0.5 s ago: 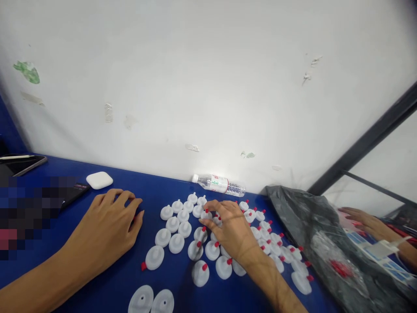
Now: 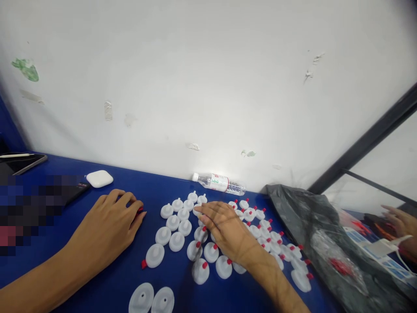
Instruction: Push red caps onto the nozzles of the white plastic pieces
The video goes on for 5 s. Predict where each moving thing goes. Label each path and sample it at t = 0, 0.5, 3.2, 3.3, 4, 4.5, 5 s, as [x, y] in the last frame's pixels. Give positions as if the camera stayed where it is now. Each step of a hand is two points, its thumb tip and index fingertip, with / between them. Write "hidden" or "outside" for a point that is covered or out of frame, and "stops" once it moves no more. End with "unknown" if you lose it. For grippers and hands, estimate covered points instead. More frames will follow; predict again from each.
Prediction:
white plastic nozzle piece: hidden [207, 216] [168, 233] [185, 225] [220, 212] hidden hidden
small red cap: [141, 210] hidden hidden [177, 227] hidden hidden hidden
right hand: [204, 213]/[189, 211] [203, 213]/[195, 213] [175, 250]/[154, 247] [190, 230]/[171, 215] [215, 206]/[207, 209] [207, 207]/[197, 199] [202, 207]/[198, 197]

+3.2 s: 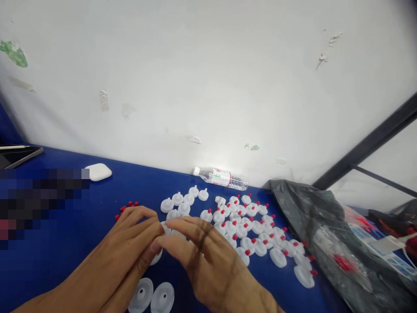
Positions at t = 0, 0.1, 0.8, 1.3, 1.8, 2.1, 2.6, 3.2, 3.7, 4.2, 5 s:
white plastic nozzle piece: [167, 229] [185, 221] [222, 207] hidden hidden hidden hidden hidden hidden hidden hidden
white plastic nozzle piece: [203, 195] [203, 195] [203, 195] [203, 195] [205, 194] [203, 218] [182, 223] [174, 231] [184, 239] [179, 230] [175, 239]
right hand: [174, 247]/[152, 243] [191, 226]/[170, 211] [217, 201]/[208, 204] [208, 202]/[198, 194] [203, 202]/[199, 192] [198, 212]/[191, 215] [183, 232]/[171, 239] [172, 240]/[162, 241] [176, 237]/[164, 233] [186, 238]/[161, 217] [166, 252]/[165, 220]

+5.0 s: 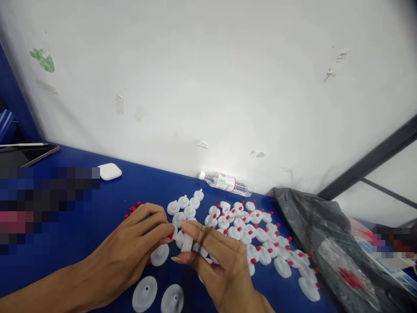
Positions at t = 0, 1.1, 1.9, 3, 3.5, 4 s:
white plastic nozzle piece: [184, 241] [213, 215] [201, 213] stops
white plastic nozzle piece: hidden hidden hidden [212, 190] [214, 200] [211, 210]
small red cap: [171, 236] [209, 211] [204, 207] stops
small red cap: [149, 262] [149, 262] [149, 262] hidden [155, 256] [159, 240]
left hand: [155, 228]/[173, 240] [156, 216]/[172, 221] [150, 212]/[166, 208] [159, 255]/[150, 261] [150, 261]/[148, 266] [160, 236]/[155, 247]
right hand: [173, 253]/[176, 221] [211, 208]/[205, 210] [211, 208]/[200, 203] [213, 197]/[204, 191] [218, 208]/[203, 203] [212, 214]/[201, 210]

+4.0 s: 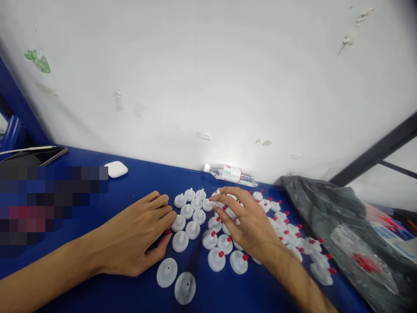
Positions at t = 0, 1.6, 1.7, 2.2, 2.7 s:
white plastic nozzle piece: [218, 201] [192, 228] [192, 231] [191, 240] [202, 214]
small red cap: [168, 231] [178, 224] [179, 228] [177, 235] [196, 215]
left hand: [169, 227]/[165, 238] [179, 223]/[180, 222] [179, 227]/[175, 231] [173, 235]/[175, 252] [164, 226]/[183, 225]
right hand: [219, 205]/[207, 202] [203, 234]/[189, 243] [208, 240]/[195, 255] [203, 242]/[177, 255] [212, 221]/[189, 206]

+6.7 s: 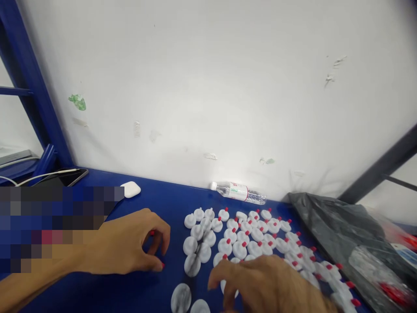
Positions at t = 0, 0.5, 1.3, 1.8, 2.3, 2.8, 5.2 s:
white plastic nozzle piece: [200, 308] [208, 266] [216, 262] [208, 255] [206, 259] [203, 269] hidden
white plastic nozzle piece: [181, 298] [181, 298] [181, 298] [181, 298] [181, 298] [181, 298] [204, 261]
small red cap: hidden [190, 239] hidden hidden [191, 255] hidden [216, 273]

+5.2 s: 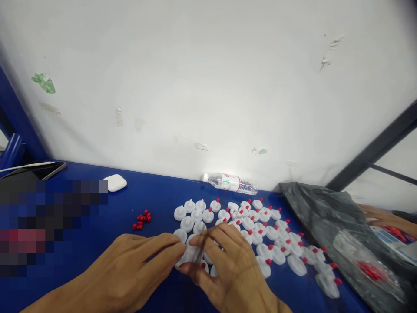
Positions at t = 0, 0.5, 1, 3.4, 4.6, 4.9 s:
white plastic nozzle piece: [191, 254] [194, 248] [191, 247] [205, 229] hidden hidden
white plastic nozzle piece: [180, 260] [180, 260] [180, 260] [178, 256] [181, 250] [190, 257]
right hand: [175, 256]/[187, 247] [183, 250]/[188, 237] [188, 263]/[182, 233] [213, 227]/[213, 235] [192, 249]/[190, 237] [186, 257]/[181, 241]

